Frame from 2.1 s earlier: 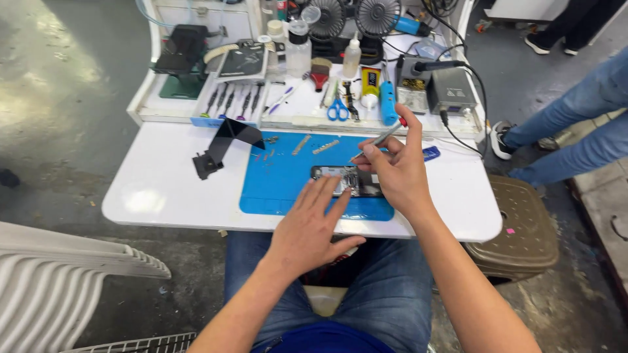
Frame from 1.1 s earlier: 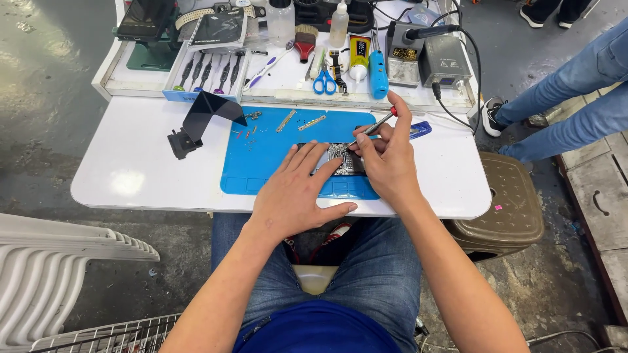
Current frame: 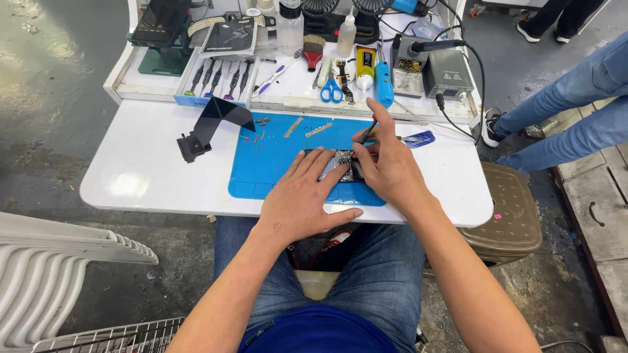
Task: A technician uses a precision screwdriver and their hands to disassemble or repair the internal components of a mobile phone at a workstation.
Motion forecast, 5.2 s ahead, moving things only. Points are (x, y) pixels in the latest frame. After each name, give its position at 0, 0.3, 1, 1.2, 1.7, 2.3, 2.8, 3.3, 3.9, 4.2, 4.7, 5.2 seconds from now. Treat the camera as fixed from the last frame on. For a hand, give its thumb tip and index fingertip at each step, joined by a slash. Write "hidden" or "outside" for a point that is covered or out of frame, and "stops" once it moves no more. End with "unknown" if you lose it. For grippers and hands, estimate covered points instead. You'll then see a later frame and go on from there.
silver precision screwdriver with red cap: (367, 133) (374, 134) (368, 147) (367, 147) (367, 148) (378, 133) (370, 137) (363, 139) (353, 139) (353, 139) (356, 137) (361, 147)
left hand: (360, 214)/(348, 167) (360, 214)/(348, 167) (333, 175)/(336, 167) (334, 175)/(336, 169) (333, 175)/(335, 170) (338, 178)/(337, 176) (340, 186)/(335, 169) (336, 182)/(332, 161) (332, 179)/(331, 162) (333, 180)/(331, 163) (334, 181)/(331, 164) (334, 188)/(334, 167)
right hand: (358, 146)/(370, 100) (365, 146)/(384, 100) (354, 156)/(394, 111) (353, 156)/(392, 112) (351, 157)/(390, 112) (368, 141)/(400, 100) (363, 145)/(386, 104) (358, 146)/(373, 106) (350, 134)/(350, 109) (356, 128)/(348, 105) (356, 133)/(353, 105) (359, 154)/(369, 120)

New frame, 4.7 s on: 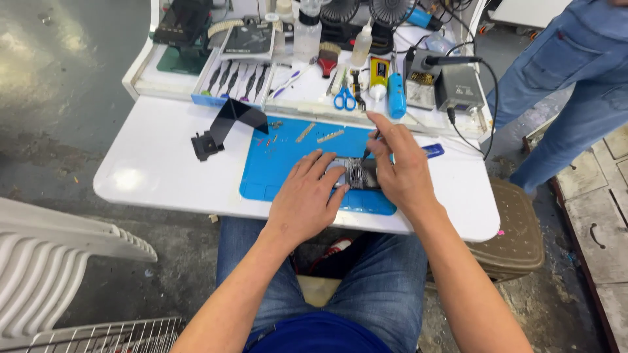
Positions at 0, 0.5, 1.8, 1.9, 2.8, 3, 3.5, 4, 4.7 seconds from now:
silver precision screwdriver with red cap: (371, 145) (373, 155) (288, 123) (287, 122) (370, 145) (369, 147) (376, 151) stops
left hand: (346, 188)/(343, 170) (346, 194)/(346, 174) (314, 196)/(309, 187) (312, 196)/(309, 187) (342, 171)/(341, 161) (339, 170)/(340, 162) (341, 173)/(341, 167) (340, 175)/(340, 168) (342, 175)/(345, 169)
right hand: (371, 141)/(370, 113) (371, 162)/(382, 129) (280, 130)/(295, 91) (280, 130)/(295, 90) (361, 141)/(393, 112) (360, 143)/(394, 113) (366, 148)/(404, 117) (364, 152)/(408, 118) (369, 154)/(411, 119)

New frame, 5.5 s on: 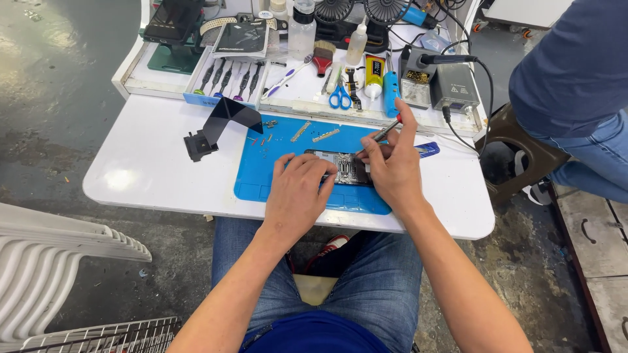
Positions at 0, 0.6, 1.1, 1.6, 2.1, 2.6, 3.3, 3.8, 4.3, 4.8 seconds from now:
silver precision screwdriver with red cap: (378, 136) (364, 138) (358, 140) (361, 137) (375, 134) (375, 137) (372, 149) (373, 150) (365, 156) (374, 138)
left hand: (333, 175)/(335, 170) (333, 178)/(335, 172) (333, 177)/(335, 172) (333, 177)/(336, 172) (333, 176)/(335, 172) (333, 175)/(335, 171) (335, 175)/(336, 169) (335, 174)/(337, 169) (334, 175)/(335, 170) (345, 183)/(335, 160)
right hand: (367, 140)/(400, 102) (354, 144)/(367, 109) (357, 132)/(353, 106) (356, 132)/(359, 105) (362, 138)/(388, 101) (364, 140)/(394, 104) (360, 149)/(402, 113) (358, 150)/(402, 115) (351, 159)/(390, 123) (365, 140)/(394, 105)

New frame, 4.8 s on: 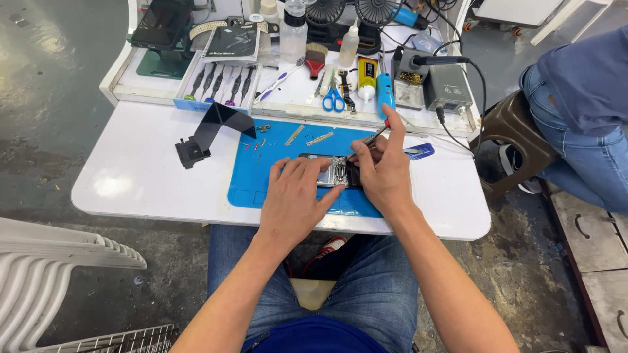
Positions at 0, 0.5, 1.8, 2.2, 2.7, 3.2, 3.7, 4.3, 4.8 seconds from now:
silver precision screwdriver with red cap: (369, 141) (355, 140) (302, 125) (265, 132) (342, 126) (357, 142) (360, 145) (365, 144) (365, 131)
left hand: (341, 187)/(330, 164) (341, 188)/(329, 164) (333, 190)/(327, 196) (323, 196)/(310, 218) (300, 169)/(296, 151) (324, 170)/(326, 163) (324, 171)/(326, 167) (324, 173)/(332, 169) (328, 179)/(331, 176)
right hand: (360, 143)/(388, 107) (347, 146)/(355, 111) (292, 131)/(311, 84) (254, 143)/(261, 100) (331, 129)/(357, 90) (349, 141)/(380, 107) (351, 145)/(387, 107) (354, 149)/(381, 107) (356, 135)/(380, 98)

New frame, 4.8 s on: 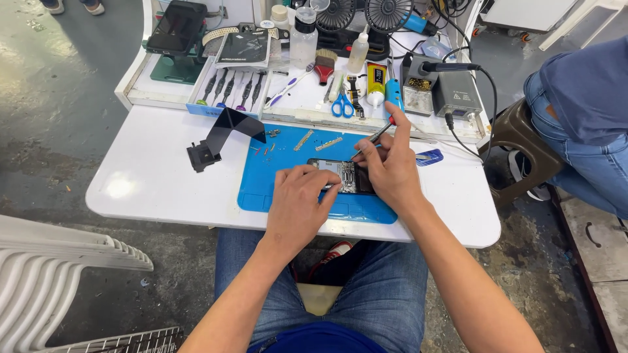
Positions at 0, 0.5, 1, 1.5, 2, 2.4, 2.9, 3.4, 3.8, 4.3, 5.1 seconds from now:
silver precision screwdriver with red cap: (374, 138) (363, 141) (350, 145) (351, 145) (352, 148) (385, 142) (376, 164) (372, 164) (371, 165) (380, 142) (361, 148)
left hand: (337, 186)/(339, 182) (337, 187)/(340, 183) (337, 187)/(338, 183) (336, 187)/(338, 182) (335, 187)/(337, 183) (333, 185)/(336, 181) (333, 183)/(335, 180) (333, 182)/(335, 180) (333, 183)/(335, 180) (343, 192)/(334, 169) (343, 193)/(334, 179)
right hand: (364, 142)/(389, 105) (355, 148)/(369, 112) (353, 136)/(346, 111) (346, 141)/(348, 114) (349, 143)/(348, 120) (372, 146)/(411, 110) (369, 166)/(412, 133) (364, 166)/(407, 132) (360, 167)/(403, 132) (370, 144)/(399, 108) (361, 151)/(363, 117)

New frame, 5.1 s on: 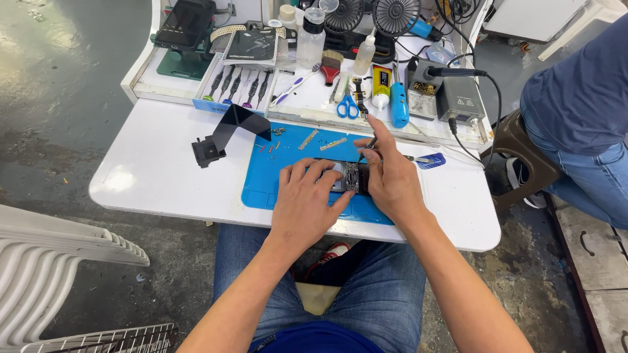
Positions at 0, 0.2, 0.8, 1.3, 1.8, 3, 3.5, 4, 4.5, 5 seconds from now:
silver precision screwdriver with red cap: (369, 147) (366, 146) (367, 148) (368, 149) (341, 126) (338, 131) (385, 167) (394, 168) (390, 168) (381, 169)
left hand: (349, 192)/(340, 178) (350, 192)/(340, 178) (350, 192)/(341, 178) (351, 192)/(340, 177) (358, 203)/(344, 209) (330, 181)/(321, 198) (353, 191)/(349, 184) (356, 192)/(358, 185) (355, 188)/(357, 184) (338, 184)/(345, 171)
right hand: (368, 150)/(372, 116) (369, 135)/(365, 110) (372, 140)/(369, 115) (368, 143)/(368, 119) (327, 136)/(355, 88) (326, 137)/(358, 92) (377, 171)/(420, 135) (382, 173)/(416, 137) (378, 172)/(419, 135) (371, 174)/(402, 136)

